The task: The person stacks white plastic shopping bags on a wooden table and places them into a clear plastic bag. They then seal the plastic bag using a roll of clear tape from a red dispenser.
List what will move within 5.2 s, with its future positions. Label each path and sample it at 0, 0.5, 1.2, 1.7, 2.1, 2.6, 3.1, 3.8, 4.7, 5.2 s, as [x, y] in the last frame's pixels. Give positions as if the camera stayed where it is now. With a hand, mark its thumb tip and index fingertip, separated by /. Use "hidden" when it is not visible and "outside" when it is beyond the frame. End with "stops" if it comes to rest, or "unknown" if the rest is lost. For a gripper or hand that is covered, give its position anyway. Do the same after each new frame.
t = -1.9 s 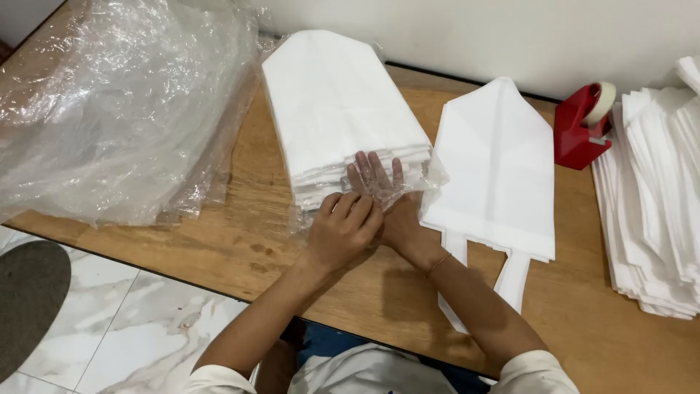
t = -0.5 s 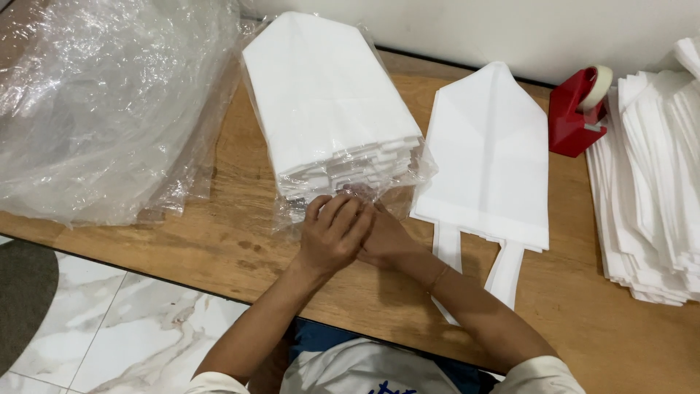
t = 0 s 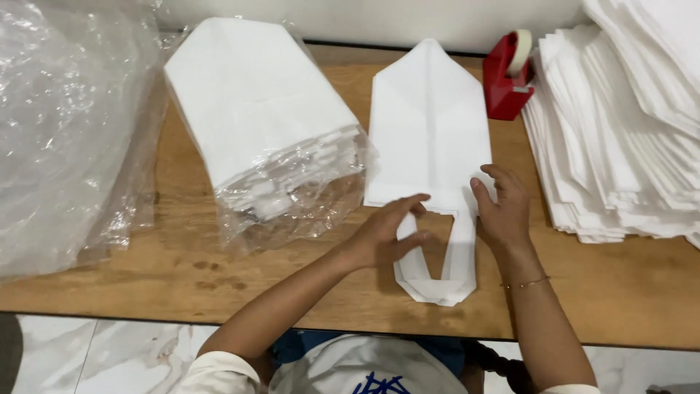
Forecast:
white shopping bag: [430, 137] [435, 140] [436, 136] [432, 133] [429, 134] [439, 141] [426, 146] [491, 150] [431, 149] [424, 148]
left hand: [426, 236]/[423, 197] [404, 199]/[388, 175] [401, 212]/[392, 174] [383, 192]/[390, 183] [386, 193]/[394, 185] [413, 213]/[401, 192] [393, 205]/[398, 205] [413, 230]/[413, 230] [414, 225]/[413, 201] [394, 205]/[394, 196]
right hand: [467, 186]/[476, 170] [473, 190]/[489, 175] [500, 182]/[498, 170] [466, 204]/[498, 166] [462, 204]/[471, 188] [479, 200]/[483, 193] [477, 202]/[476, 194] [541, 189]/[567, 185] [438, 217]/[465, 192] [523, 169]/[528, 178]

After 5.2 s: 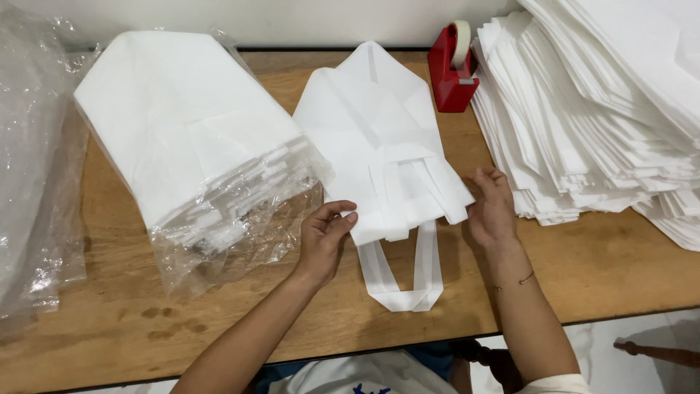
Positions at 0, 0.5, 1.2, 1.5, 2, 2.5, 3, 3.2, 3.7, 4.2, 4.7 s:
clear plastic bag filled with white bags: [195, 149] [195, 149] [195, 149] [195, 149] [195, 149] [195, 149] [195, 149] [195, 149] [195, 149] [183, 163] [166, 151]
white shopping bag: [378, 151] [375, 149] [375, 152] [376, 153] [373, 144] [361, 147] [368, 145] [379, 141] [366, 144] [373, 225] [313, 229]
left hand: [354, 216]/[353, 206] [358, 217]/[347, 197] [363, 230]/[355, 195] [364, 231]/[353, 191] [380, 243]/[355, 191] [399, 281]/[392, 219] [385, 258]/[395, 231] [371, 247]/[376, 228] [237, 233]/[240, 225] [135, 151]/[171, 116] [153, 191]/[187, 190]
right hand: [479, 163]/[485, 170] [455, 178]/[465, 167] [431, 193]/[455, 166] [423, 197]/[436, 174] [412, 215]/[424, 176] [391, 247]/[402, 191] [425, 216]/[424, 187] [435, 214]/[440, 189] [442, 228]/[460, 203] [484, 342]/[503, 323] [409, 354]/[404, 319]

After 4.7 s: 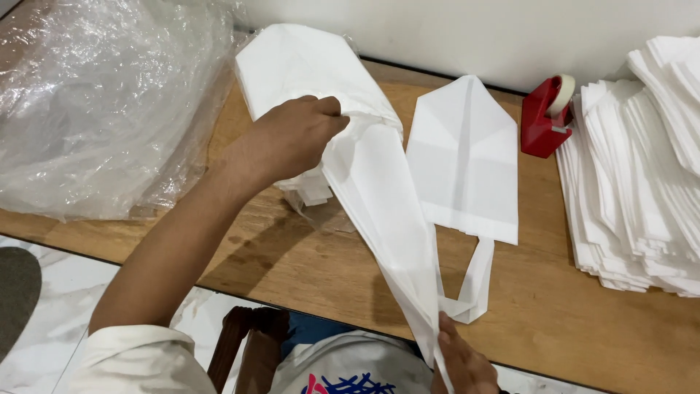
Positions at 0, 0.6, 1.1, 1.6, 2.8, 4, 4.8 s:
white shopping bag: [385, 213] [364, 207] [364, 211] [366, 197] [349, 184] [375, 222] [359, 176]
left hand: [300, 133]/[322, 140] [313, 139]/[346, 124] [347, 140]/[359, 152] [316, 169]/[316, 138] [303, 186]/[295, 179] [300, 190]/[318, 195] [311, 212]/[312, 204]
right hand: [441, 350]/[445, 318] [417, 329]/[410, 309] [417, 305]/[409, 287] [425, 297]/[430, 282] [406, 272]/[412, 263] [441, 219]/[431, 190] [458, 212]/[430, 196]

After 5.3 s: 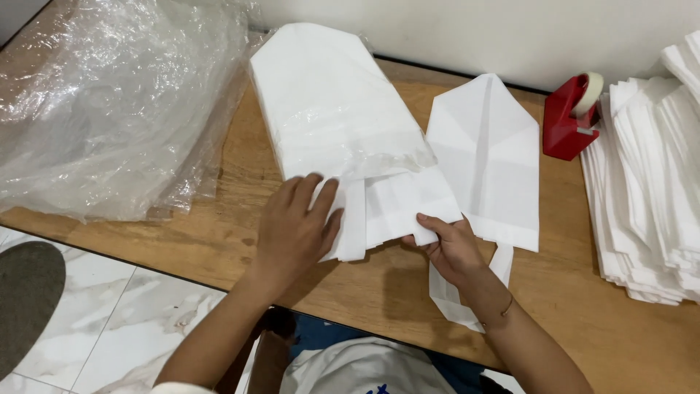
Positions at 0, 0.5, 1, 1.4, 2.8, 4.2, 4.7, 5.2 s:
clear plastic bag filled with white bags: [334, 113] [334, 108] [336, 108] [334, 109] [328, 113] [322, 118] [322, 119] [326, 126]
white shopping bag: [361, 170] [361, 163] [349, 118] [342, 116] [331, 92] [319, 93] hidden hidden
left hand: [334, 207]/[332, 185] [337, 163]/[338, 167] [351, 183]/[354, 179] [353, 191]/[355, 189] [347, 187]/[353, 188] [320, 192]/[328, 190] [330, 213]/[334, 201] [463, 219]/[458, 182]
right hand: [417, 216]/[416, 203] [413, 209]/[420, 197] [400, 156]/[403, 151] [354, 176]/[356, 181] [326, 200]/[326, 161] [319, 195]/[327, 168] [337, 237]/[343, 226] [538, 206]/[542, 200]

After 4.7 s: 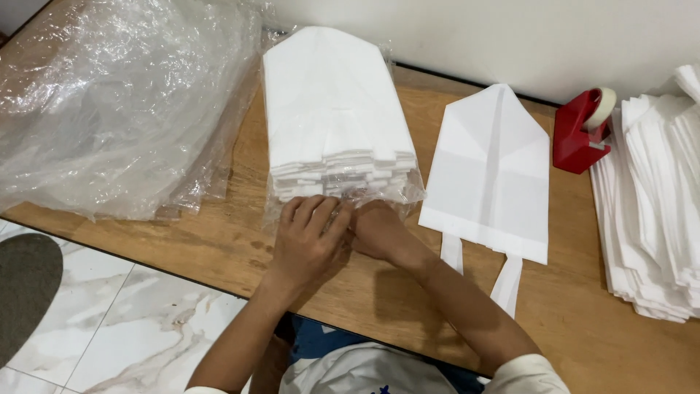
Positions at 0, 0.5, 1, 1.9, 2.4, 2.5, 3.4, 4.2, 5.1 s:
white shopping bag: [490, 177] [490, 177] [502, 173] [509, 172] [507, 163] [506, 165] [508, 168] [510, 170] [503, 180]
left hand: [349, 222]/[353, 210] [478, 231]/[474, 193] [474, 229]/[463, 194] [458, 220]/[459, 196] [446, 210]/[460, 201] [447, 209]/[461, 201] [463, 219]/[475, 207] [469, 214]/[481, 209] [482, 244]/[460, 195]
right hand: [348, 243]/[354, 232] [550, 218]/[554, 213] [530, 223]/[541, 211] [552, 224]/[560, 206] [530, 226]/[557, 198] [522, 236]/[554, 199] [532, 240]/[534, 228] [537, 248]/[536, 231] [524, 217]/[526, 220]

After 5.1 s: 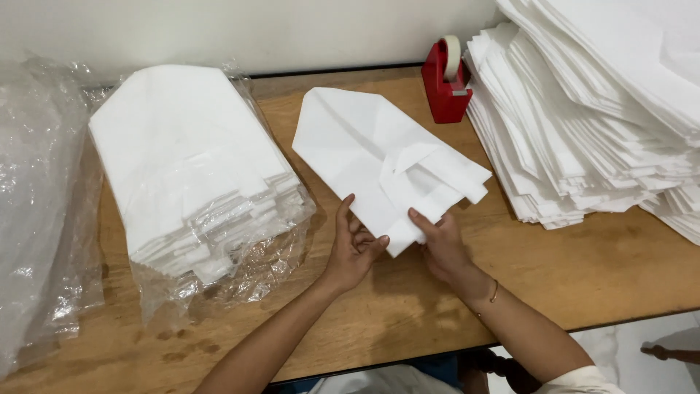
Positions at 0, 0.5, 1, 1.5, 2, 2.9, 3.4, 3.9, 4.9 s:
white shopping bag: [385, 164] [368, 167] [385, 164] [370, 153] [355, 150] [349, 195] [376, 208] [333, 248] [274, 249]
left hand: [385, 238]/[351, 196] [350, 227]/[347, 204] [350, 224]/[333, 197] [403, 268]/[377, 204] [393, 273]/[405, 241] [177, 173]/[175, 182] [184, 134]/[182, 147] [209, 178]/[209, 181] [248, 307]/[206, 247]
right hand: [408, 200]/[416, 198] [458, 175]/[463, 172] [433, 207]/[442, 181] [401, 234]/[409, 189] [414, 220]/[411, 190] [458, 292]/[465, 267] [485, 316]/[482, 300] [443, 366]/[428, 340] [387, 363]/[384, 354]

